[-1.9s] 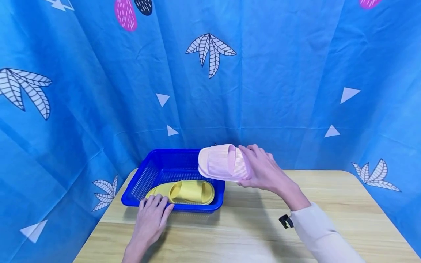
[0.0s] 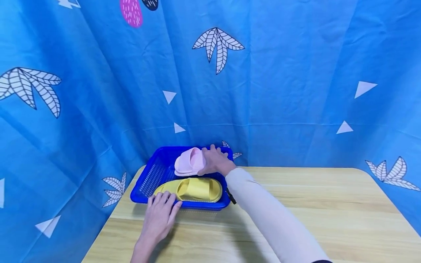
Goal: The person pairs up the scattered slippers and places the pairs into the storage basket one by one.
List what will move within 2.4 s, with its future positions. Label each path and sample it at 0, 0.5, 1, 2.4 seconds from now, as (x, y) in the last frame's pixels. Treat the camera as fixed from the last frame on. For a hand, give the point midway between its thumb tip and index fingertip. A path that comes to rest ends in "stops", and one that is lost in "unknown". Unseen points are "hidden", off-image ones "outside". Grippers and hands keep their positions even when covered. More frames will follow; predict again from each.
right hand: (197, 162) (194, 165) (196, 167) (216, 167)

